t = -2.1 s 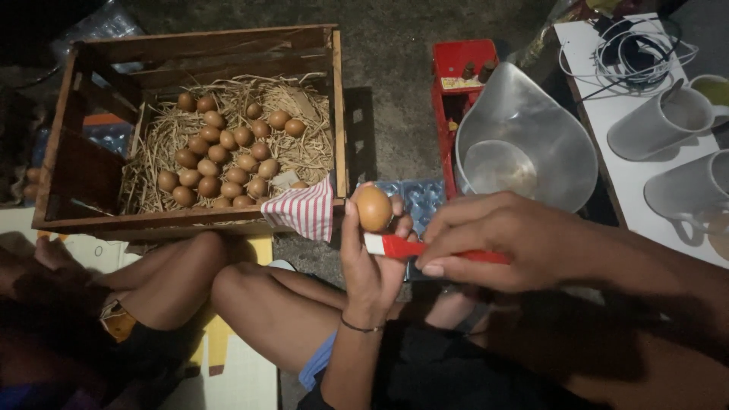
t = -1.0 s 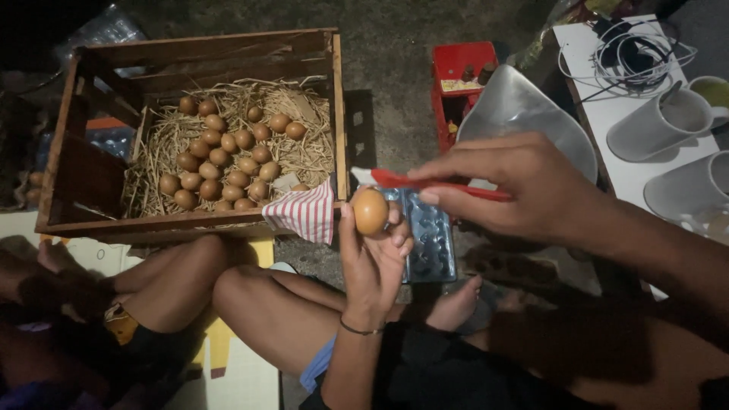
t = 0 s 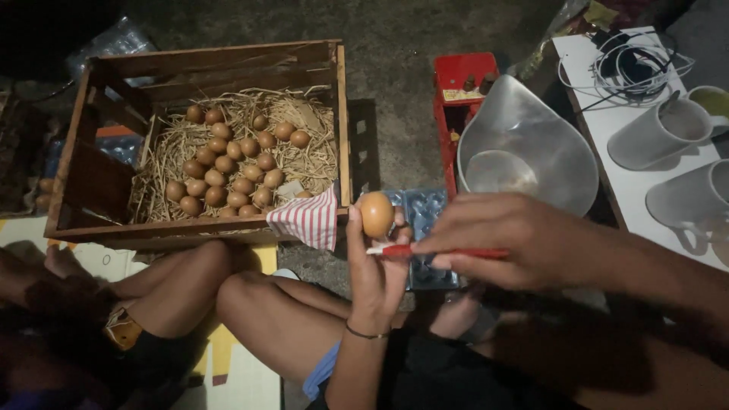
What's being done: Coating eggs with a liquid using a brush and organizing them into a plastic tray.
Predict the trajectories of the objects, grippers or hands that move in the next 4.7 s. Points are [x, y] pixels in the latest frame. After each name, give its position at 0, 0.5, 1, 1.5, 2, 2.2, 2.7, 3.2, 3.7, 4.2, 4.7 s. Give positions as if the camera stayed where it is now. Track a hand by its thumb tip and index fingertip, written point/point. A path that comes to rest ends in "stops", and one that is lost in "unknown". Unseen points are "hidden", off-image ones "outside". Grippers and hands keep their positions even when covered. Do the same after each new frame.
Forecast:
brown egg: [376, 214] [374, 214] [384, 214] [383, 216] [388, 218] [373, 214] [383, 228] [375, 221] stops
red brush with white bristles: [439, 252] [447, 201] [445, 220] [450, 209] [448, 204] [442, 230] [446, 211] [436, 230] [441, 213] [452, 211] [447, 224]
left hand: [352, 211]/[374, 197] [350, 212]/[371, 188] [359, 213]/[379, 189] [357, 213]/[377, 190] [361, 213]/[388, 194] [345, 212]/[381, 202] [361, 214]/[383, 208] [350, 214]/[372, 190] [353, 211]/[380, 189] [359, 214]/[382, 184] [353, 215]/[386, 195]
right hand: [447, 266]/[418, 256] [452, 219]/[426, 198] [451, 229]/[428, 217] [451, 219]/[433, 204] [454, 215]/[434, 204] [451, 247]/[427, 234] [451, 215]/[434, 215] [450, 247]/[424, 235] [453, 227]/[427, 215] [454, 225]/[433, 202] [448, 228]/[433, 225]

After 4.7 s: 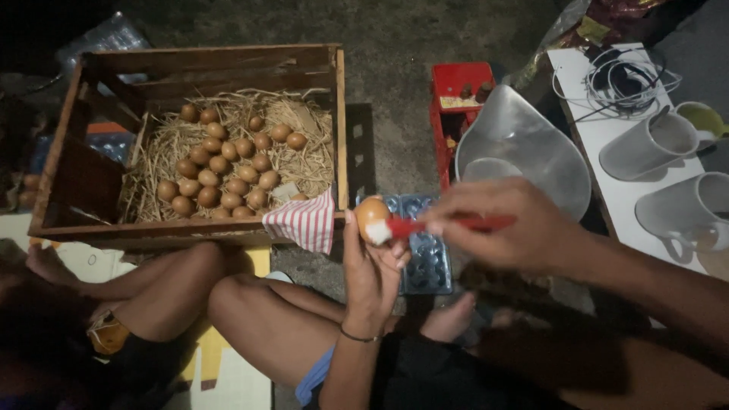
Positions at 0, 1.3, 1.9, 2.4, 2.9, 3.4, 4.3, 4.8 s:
red brush with white bristles: [442, 225] [441, 218] [437, 222] [434, 224] [441, 208] [446, 211] [440, 239] [439, 224]
left hand: [346, 216]/[379, 196] [347, 218]/[380, 204] [351, 218]/[386, 204] [346, 219]/[384, 203] [352, 219]/[385, 211] [352, 218]/[387, 217] [354, 218]/[390, 204] [354, 218]/[390, 204]
right hand: [443, 230]/[428, 226] [438, 232]/[419, 216] [441, 237]/[416, 225] [437, 239]/[420, 229] [443, 219]/[428, 215] [446, 226]/[426, 219] [439, 260]/[416, 250] [442, 237]/[420, 229]

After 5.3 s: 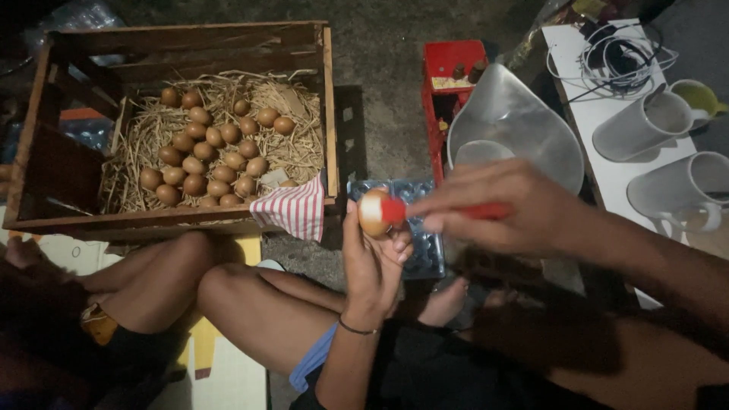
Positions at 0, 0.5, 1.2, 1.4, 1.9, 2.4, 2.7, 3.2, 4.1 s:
red brush with white bristles: [435, 211] [433, 208] [434, 230] [439, 196] [443, 184] [441, 186] [427, 222] [427, 230] [430, 218]
left hand: [349, 206]/[384, 188] [348, 206]/[382, 190] [347, 205]/[384, 191] [345, 208]/[383, 197] [350, 207]/[376, 188] [352, 208]/[369, 188] [345, 207]/[367, 185] [349, 207]/[369, 187] [348, 207]/[378, 195]
right hand: [437, 223]/[415, 217] [437, 225]/[410, 212] [435, 249]/[412, 237] [441, 210]/[418, 193] [443, 200]/[421, 181] [442, 201]/[420, 183] [431, 237]/[402, 225] [435, 253]/[415, 244] [438, 226]/[413, 216]

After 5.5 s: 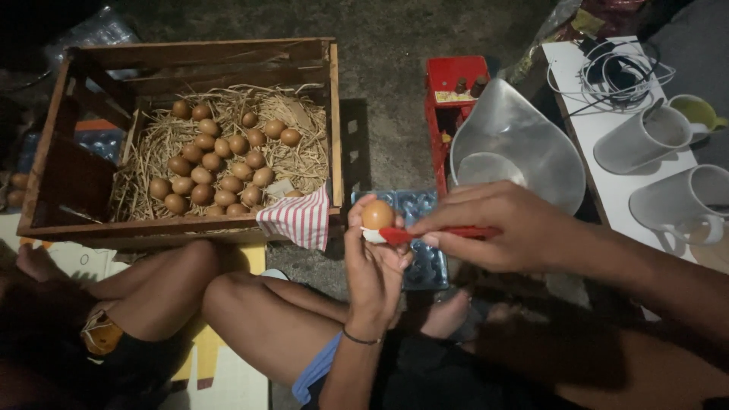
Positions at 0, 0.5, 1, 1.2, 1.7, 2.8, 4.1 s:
brown egg: [377, 220] [375, 222] [372, 222] [376, 222] [371, 221] [378, 204] [369, 213]
red brush with white bristles: [432, 233] [436, 204] [432, 247] [436, 224] [431, 257] [450, 231] [438, 239]
left hand: [358, 219]/[371, 195] [356, 219]/[370, 198] [350, 215]/[367, 202] [354, 218]/[372, 201] [348, 217]/[368, 198] [355, 205]/[383, 180] [345, 206]/[373, 184]
right hand: [441, 246]/[413, 234] [444, 219]/[426, 205] [439, 261]/[417, 255] [443, 233]/[416, 221] [443, 277]/[416, 268] [449, 250]/[427, 234] [438, 254]/[409, 239]

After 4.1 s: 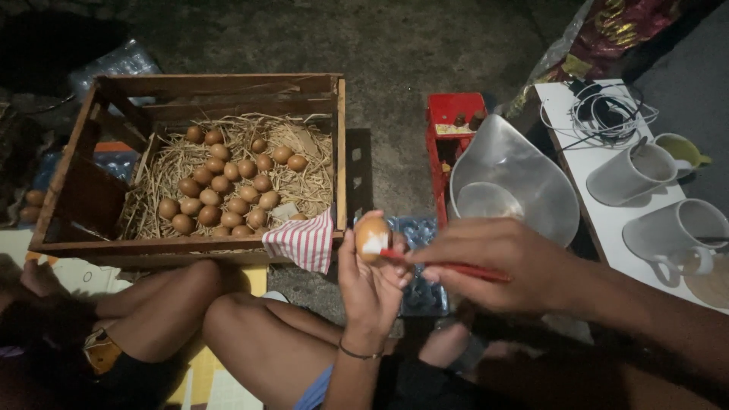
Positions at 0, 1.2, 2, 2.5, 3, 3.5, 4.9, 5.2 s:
red brush with white bristles: [439, 263] [442, 246] [426, 264] [444, 225] [445, 226] [431, 268] [434, 232] [429, 230]
right hand: [439, 278]/[412, 263] [439, 258]/[410, 244] [433, 281]/[401, 271] [442, 238]/[414, 218] [441, 239]/[417, 222] [432, 280]/[410, 276] [434, 244]/[411, 231] [426, 243]/[406, 230]

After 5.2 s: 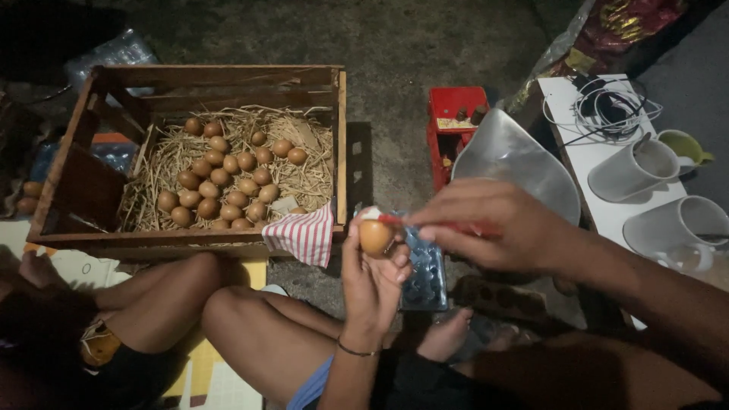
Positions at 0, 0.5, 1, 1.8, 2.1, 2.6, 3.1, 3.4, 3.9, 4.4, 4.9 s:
red brush with white bristles: [433, 224] [444, 211] [434, 236] [433, 243] [445, 212] [432, 250] [442, 213] [422, 251] [427, 239] [429, 228] [438, 222]
right hand: [430, 237]/[409, 225] [441, 220]/[418, 207] [435, 252]/[410, 236] [429, 256]/[404, 245] [439, 222]/[418, 212] [427, 261]/[405, 249] [439, 223]/[418, 208] [422, 265]/[405, 258] [426, 248]/[404, 238] [430, 230]/[405, 221] [440, 229]/[415, 221]

